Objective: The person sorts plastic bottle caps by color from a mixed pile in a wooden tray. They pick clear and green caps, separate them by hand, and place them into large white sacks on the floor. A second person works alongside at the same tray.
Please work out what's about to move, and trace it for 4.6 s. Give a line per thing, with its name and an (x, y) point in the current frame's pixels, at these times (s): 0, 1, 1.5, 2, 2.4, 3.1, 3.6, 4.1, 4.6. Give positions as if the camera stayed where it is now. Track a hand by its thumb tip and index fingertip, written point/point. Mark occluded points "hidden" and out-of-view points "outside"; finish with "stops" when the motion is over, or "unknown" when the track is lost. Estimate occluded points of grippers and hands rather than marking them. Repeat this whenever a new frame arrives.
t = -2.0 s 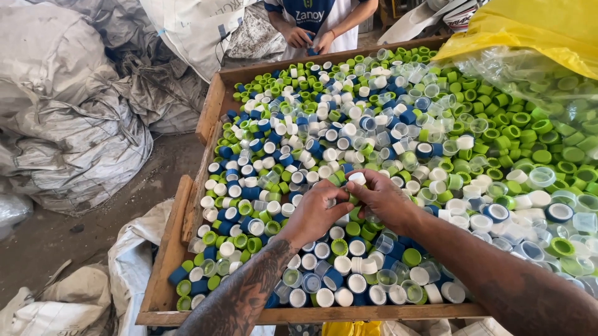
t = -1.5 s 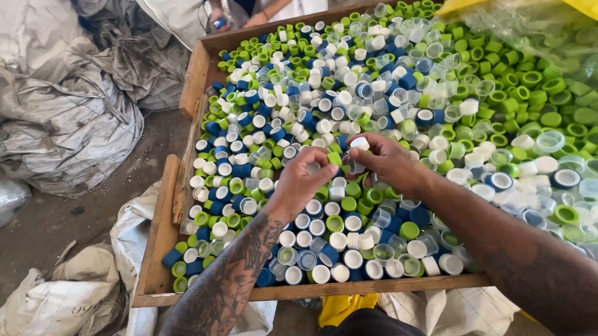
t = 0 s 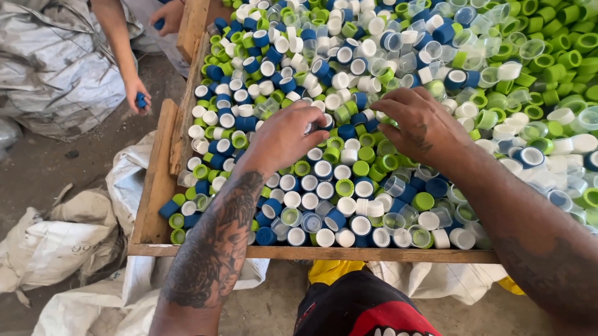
handful of green caps: hidden (385, 115) (377, 114) (368, 121) (347, 113) (387, 111) (367, 136) (379, 144) (333, 129)
left hand: (326, 135)/(325, 126) (374, 162)/(365, 92) (359, 119)/(380, 96) (370, 137)/(360, 122) (355, 119)/(350, 104) (337, 135)/(331, 116) (357, 131)/(368, 90) (398, 162)/(408, 128) (362, 140)/(362, 125)
right hand: (381, 127)/(371, 111) (381, 114)/(373, 99) (380, 106)/(373, 94) (364, 122)/(358, 112) (364, 137)/(350, 118) (388, 99)/(388, 107) (372, 110)/(354, 127) (376, 124)/(364, 129) (398, 101)/(340, 156)

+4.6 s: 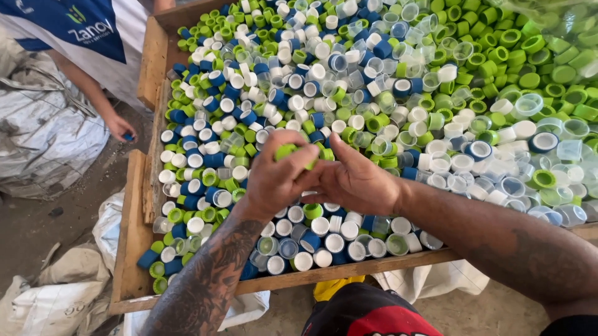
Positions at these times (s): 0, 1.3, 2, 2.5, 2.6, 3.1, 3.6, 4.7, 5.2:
handful of green caps: (292, 155) (297, 158) (290, 153) (283, 148) (284, 149) (292, 153) (308, 167) hidden (321, 170)
handful of green caps: hidden hidden hidden hidden (343, 136) (345, 152) (360, 156) hidden (356, 138)
left hand: (321, 161)/(317, 147) (311, 159)/(310, 145) (305, 151)/(302, 138) (296, 147)/(293, 133) (296, 147)/(293, 133) (305, 152)/(305, 138) (318, 169)/(325, 165) (338, 204)/(348, 185) (326, 183)/(338, 160)
right hand: (338, 123)/(295, 182) (352, 174)/(325, 148) (340, 171)/(310, 162) (333, 153)/(321, 149) (332, 148)/(330, 143) (343, 166)/(343, 158) (357, 168)/(355, 165) (354, 191)/(346, 177) (355, 148)/(346, 141)

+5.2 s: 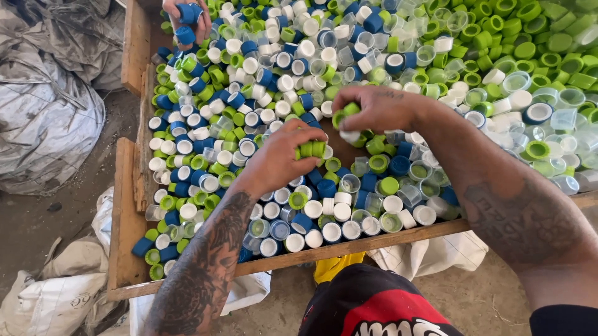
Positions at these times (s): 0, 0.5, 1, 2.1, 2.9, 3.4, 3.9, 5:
handful of green caps: (310, 149) (292, 126) (296, 129) (289, 129) (281, 126) (267, 127) (255, 126) (277, 131)
handful of green caps: (346, 115) (353, 82) (341, 97) (322, 111) (321, 126) (329, 117) (336, 104) (374, 73)
white bottle cap: (350, 133) (347, 99) (337, 115) (307, 123) (296, 116) hidden hidden hidden
left hand: (316, 162)/(328, 138) (304, 139)/(298, 112) (309, 143)/(302, 114) (314, 132)/(305, 113) (303, 126)/(299, 104) (285, 130)/(278, 106) (271, 120)/(277, 112) (297, 131)/(293, 124)
right hand: (344, 125)/(336, 119) (353, 78)/(338, 66) (337, 95)/(323, 81) (324, 113)/(311, 96) (317, 127)/(306, 123) (327, 122)/(316, 117) (329, 100)/(319, 89) (346, 76)/(363, 86)

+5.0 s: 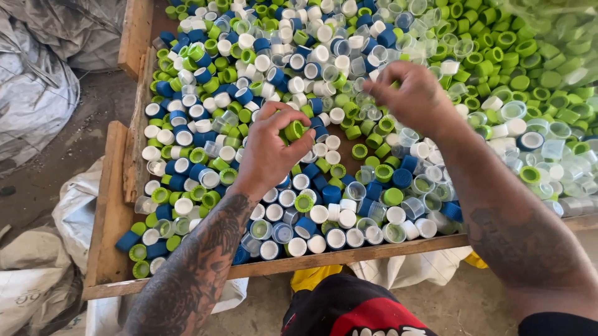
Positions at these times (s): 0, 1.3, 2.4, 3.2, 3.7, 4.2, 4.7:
handful of green caps: (293, 132) (297, 137) (295, 138) (297, 141) (298, 138) (300, 141) (305, 150)
handful of green caps: (394, 86) (359, 145) (352, 149) (353, 143) (343, 143) (338, 152) (367, 124)
left hand: (314, 134)/(311, 126) (311, 145)/(311, 130) (310, 145)/(310, 130) (310, 144)/(309, 130) (311, 146)/(311, 131) (312, 145)/(311, 133) (323, 150)/(317, 145)
right hand: (366, 86)/(382, 97) (356, 160)/(344, 144) (345, 168)/(340, 137) (349, 153)/(342, 132) (338, 161)/(334, 144) (342, 161)/(328, 141) (364, 133)/(364, 121)

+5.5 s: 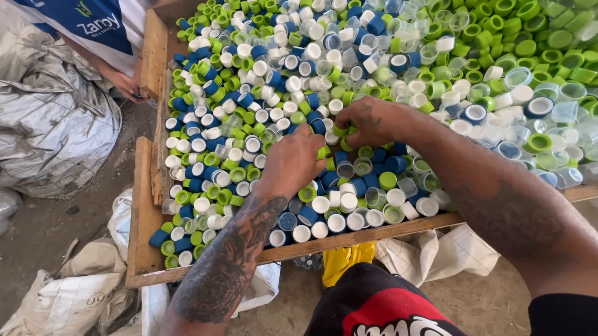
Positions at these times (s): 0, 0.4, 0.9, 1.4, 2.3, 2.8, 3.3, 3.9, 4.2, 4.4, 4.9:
handful of green caps: (322, 152) (329, 151) (325, 156) (341, 149) (320, 123) (304, 143) (288, 183) (325, 164) (315, 169) stops
handful of green caps: (346, 136) (349, 139) (356, 142) (363, 141) (366, 134) (352, 100) (347, 143) (352, 146) (342, 151) (339, 153) (337, 141)
left hand: (324, 155)/(323, 145) (326, 156)/(333, 140) (327, 163)/(326, 154) (359, 163)/(344, 158) (344, 127)/(332, 132) (287, 120)/(296, 131) (295, 162)/(298, 176) (353, 163)/(332, 159) (339, 166)/(322, 167) stops
right hand: (348, 142)/(339, 132) (353, 145)/(343, 134) (361, 142)/(349, 132) (369, 145)/(358, 136) (367, 139)/(355, 135) (355, 95)/(348, 91) (339, 143)/(337, 135) (346, 147)/(350, 139) (342, 161)/(341, 151) (341, 164)/(335, 154) (336, 157)/(338, 149)

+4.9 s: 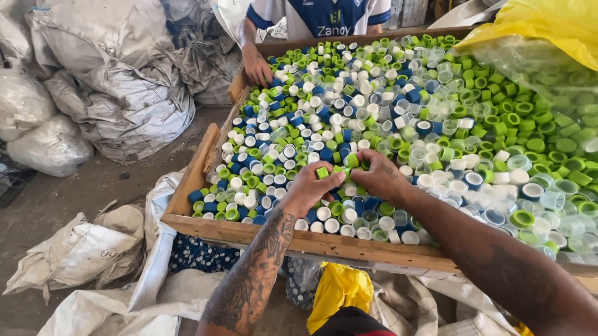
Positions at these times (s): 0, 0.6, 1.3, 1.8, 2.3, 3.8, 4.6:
handful of green caps: (326, 174) (321, 175) (365, 163) (391, 165) (399, 149) hidden hidden
handful of green caps: (352, 162) (397, 140) (437, 142) (460, 128) (464, 127) (479, 125) (477, 125)
left hand: (344, 177)/(335, 176) (339, 175)/(328, 177) (380, 171)/(364, 169) (395, 176)/(389, 167) (410, 158)/(399, 148) (418, 158)/(420, 135) (417, 155)/(419, 138)
right hand: (348, 174)/(352, 169) (406, 145)/(400, 135) (435, 148)/(439, 139) (456, 136)/(461, 127) (462, 136)/(462, 123) (476, 134)/(475, 124) (473, 134)/(472, 122)

